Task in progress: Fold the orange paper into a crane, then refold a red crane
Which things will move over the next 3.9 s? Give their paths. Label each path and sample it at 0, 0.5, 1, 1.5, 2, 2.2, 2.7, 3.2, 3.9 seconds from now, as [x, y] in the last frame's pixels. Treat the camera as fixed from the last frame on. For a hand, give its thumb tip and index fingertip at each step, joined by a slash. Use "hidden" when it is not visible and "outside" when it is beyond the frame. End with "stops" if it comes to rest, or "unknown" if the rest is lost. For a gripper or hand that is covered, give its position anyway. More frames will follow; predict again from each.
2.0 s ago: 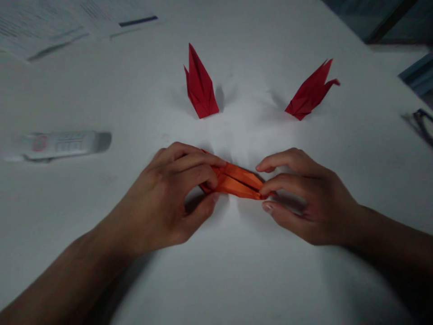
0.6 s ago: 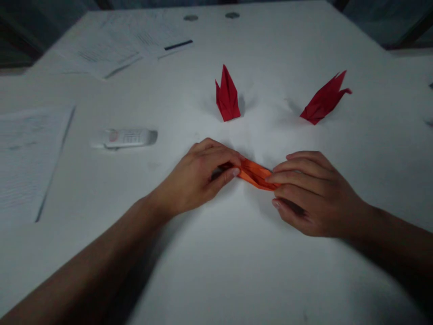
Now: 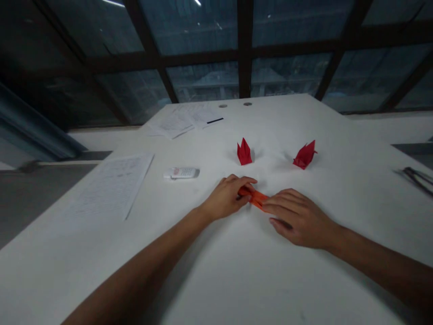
orange origami paper: [255, 197] [246, 198] [252, 224] [255, 224] [252, 225] [254, 222] [266, 225] [267, 225] [256, 202]
left hand: [249, 198]/[257, 185] [231, 191]/[243, 182] [251, 226]/[251, 211] [253, 228]/[246, 220] [258, 243]/[249, 222] [256, 234]/[250, 220] [256, 235]/[263, 225] [259, 226]/[259, 225] [270, 222]/[264, 205]
right hand: [273, 220]/[261, 211] [264, 230]/[253, 216] [262, 242]/[261, 239] [262, 224]/[265, 225] [265, 219]/[267, 224] [267, 218]/[267, 224] [270, 219]/[271, 226] [265, 228]/[266, 224] [265, 211]/[267, 213]

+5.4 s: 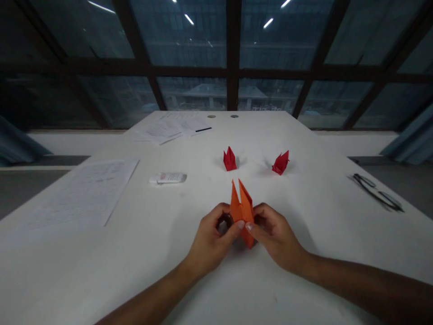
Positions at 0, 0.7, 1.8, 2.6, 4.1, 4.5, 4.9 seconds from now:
orange origami paper: [242, 213] [242, 247] [246, 219] [244, 217] [244, 221] stops
left hand: [244, 221]/[239, 219] [240, 236]/[237, 235] [238, 216]/[243, 206] [235, 215]/[241, 206] [243, 218]/[241, 218] [242, 218]/[239, 207] [238, 217]/[237, 218]
right hand: [247, 223]/[249, 222] [255, 238]/[252, 242] [251, 210]/[249, 204] [253, 218]/[247, 205] [249, 220]/[248, 208] [249, 220]/[248, 212] [250, 226]/[252, 219]

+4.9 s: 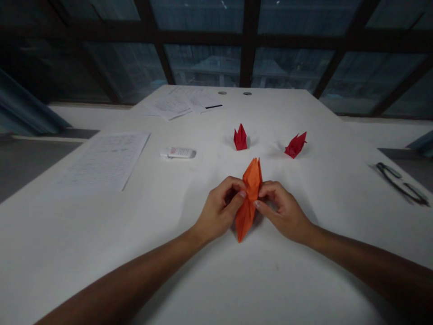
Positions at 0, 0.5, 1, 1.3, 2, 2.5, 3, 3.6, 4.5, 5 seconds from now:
orange origami paper: [250, 198] [253, 190] [255, 209] [252, 196] [252, 185] [251, 190] [251, 184] [253, 184] stops
left hand: [246, 193]/[244, 194] [250, 200]/[250, 186] [256, 208]/[253, 199] [255, 199]/[247, 182] [247, 190]/[246, 179] [245, 188]/[246, 179] [254, 196]/[244, 181] [250, 193]/[244, 182] [251, 196]/[248, 191] [248, 196]/[249, 191]
right hand: [257, 203]/[259, 196] [259, 200]/[257, 190] [262, 197]/[260, 202] [261, 189]/[257, 190] [263, 193]/[260, 176] [261, 196]/[261, 190] [259, 196]/[266, 192] [260, 191]/[263, 194] [257, 199]/[259, 198] [257, 200]/[257, 198]

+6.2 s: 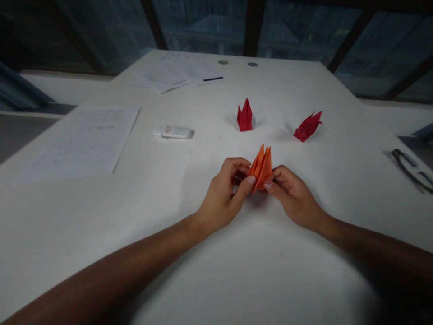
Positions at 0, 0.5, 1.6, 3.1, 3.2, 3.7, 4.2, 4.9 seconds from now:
left hand: [254, 181]/[250, 169] [250, 177]/[247, 166] [261, 183]/[254, 181] [255, 178]/[249, 164] [255, 179]/[250, 164] [257, 182]/[255, 167] stops
right hand: [265, 184]/[267, 184] [265, 184]/[268, 186] [264, 188]/[269, 184] [267, 182]/[272, 179] [268, 181]/[272, 176] [269, 180]/[271, 174] [268, 184]/[268, 179] [271, 174]/[280, 168]

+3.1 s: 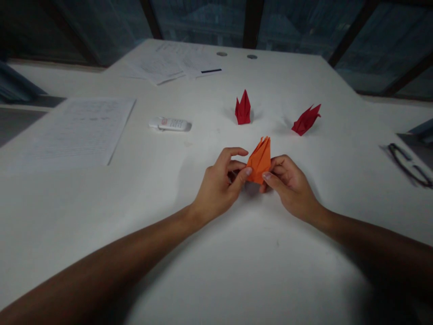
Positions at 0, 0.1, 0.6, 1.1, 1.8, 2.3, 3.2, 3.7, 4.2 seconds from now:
orange origami paper: [259, 162] [259, 162] [259, 162] [256, 164] [260, 167] [257, 166] [259, 169] [264, 172] [267, 174]
left hand: [252, 170]/[246, 156] [252, 170]/[247, 156] [254, 174]/[252, 159] [245, 170]/[248, 159] [250, 171]/[250, 158] [248, 170]/[248, 162] [246, 174]/[249, 168] [239, 177]/[246, 169] [239, 178]/[249, 173]
right hand: [264, 174]/[269, 171] [265, 173]/[269, 168] [266, 171]/[267, 167] [264, 176]/[265, 171] [268, 166]/[277, 160] [271, 162]/[270, 161] [271, 165]/[271, 158] [276, 180]/[274, 169] [279, 183]/[277, 170]

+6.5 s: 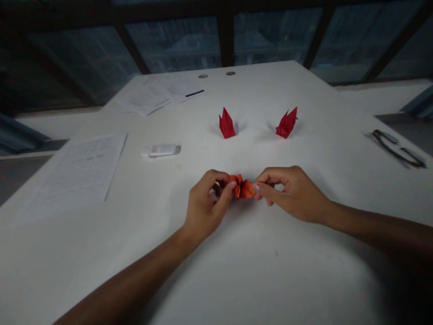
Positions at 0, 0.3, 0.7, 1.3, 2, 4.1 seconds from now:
orange origami paper: [242, 188] [229, 170] [231, 166] [233, 164] [234, 163] [287, 135]
left hand: [233, 184]/[231, 185] [210, 165]/[206, 164] [208, 164]/[198, 157] [208, 166]/[201, 159] [209, 166]/[203, 160] [223, 172]/[222, 172]
right hand: [255, 187]/[256, 194] [259, 170]/[263, 178] [263, 166]/[266, 174] [266, 162]/[269, 169] [266, 158]/[271, 165] [302, 121]/[297, 121]

